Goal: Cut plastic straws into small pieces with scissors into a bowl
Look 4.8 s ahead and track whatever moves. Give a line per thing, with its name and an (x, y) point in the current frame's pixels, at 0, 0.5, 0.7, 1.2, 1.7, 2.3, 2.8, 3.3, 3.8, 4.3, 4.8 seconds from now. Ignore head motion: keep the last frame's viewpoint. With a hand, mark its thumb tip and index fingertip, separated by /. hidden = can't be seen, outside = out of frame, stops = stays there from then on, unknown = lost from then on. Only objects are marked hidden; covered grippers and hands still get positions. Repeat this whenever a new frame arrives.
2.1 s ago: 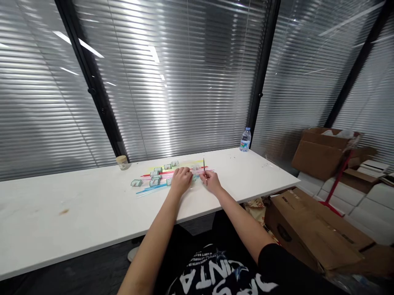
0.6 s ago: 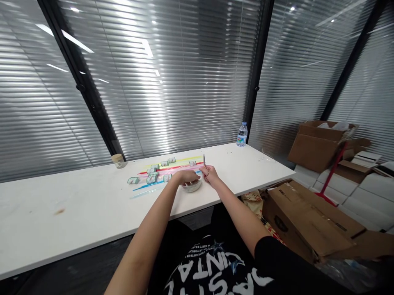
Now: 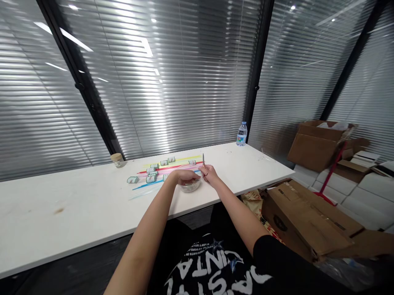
left hand: (202, 180)/(194, 179) (202, 179)/(196, 180) (200, 175)/(197, 178) (197, 174)/(196, 177) (195, 179)/(195, 180) (200, 182)/(197, 182) (201, 182)/(197, 181) (202, 179)/(197, 180) (198, 173)/(199, 177) (202, 175)/(197, 182) (201, 177)/(198, 182)

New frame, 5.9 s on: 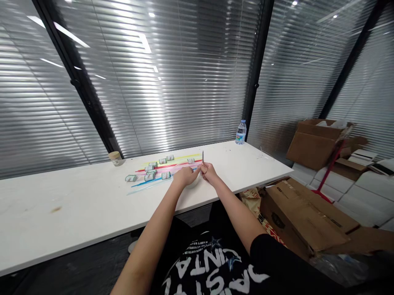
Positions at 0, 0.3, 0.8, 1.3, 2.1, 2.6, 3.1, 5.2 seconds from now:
left hand: (202, 168)/(193, 179) (201, 172)/(195, 181) (201, 169)/(195, 179) (196, 166)/(195, 174) (193, 163)/(193, 168) (194, 174)/(196, 176) (197, 176)/(196, 180) unknown

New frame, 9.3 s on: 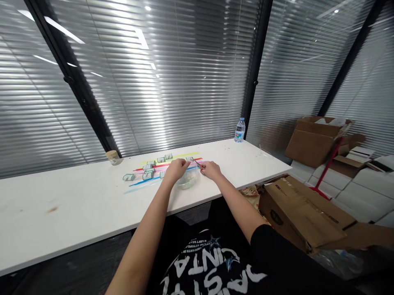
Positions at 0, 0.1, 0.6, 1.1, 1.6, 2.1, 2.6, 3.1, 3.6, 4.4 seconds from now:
small red-handled scissors: (199, 166) (199, 165) (199, 165) (198, 165) (200, 163) (202, 162) (202, 162) (203, 161) (204, 161) (196, 156)
right hand: (203, 171)/(201, 171) (203, 170)/(201, 170) (203, 170)/(200, 169) (203, 170)/(200, 170) (203, 169)/(201, 169) (203, 167)/(202, 169) (203, 167)/(202, 169) (203, 166)/(203, 168) (204, 166)/(204, 168) (191, 164)/(192, 165)

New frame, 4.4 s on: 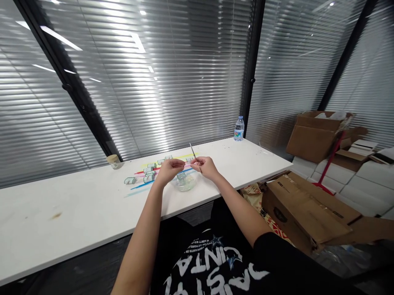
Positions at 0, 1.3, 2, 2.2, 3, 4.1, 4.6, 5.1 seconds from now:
small red-handled scissors: (195, 157) (212, 166) stops
left hand: (185, 168)/(186, 165) (189, 178)/(191, 175) (187, 179)/(188, 179) (188, 177)/(188, 179) (187, 172)/(185, 178) (190, 171)/(184, 176) (182, 186)/(189, 180) (188, 178)/(188, 179)
right hand: (191, 165)/(191, 166) (204, 167)/(207, 173) stops

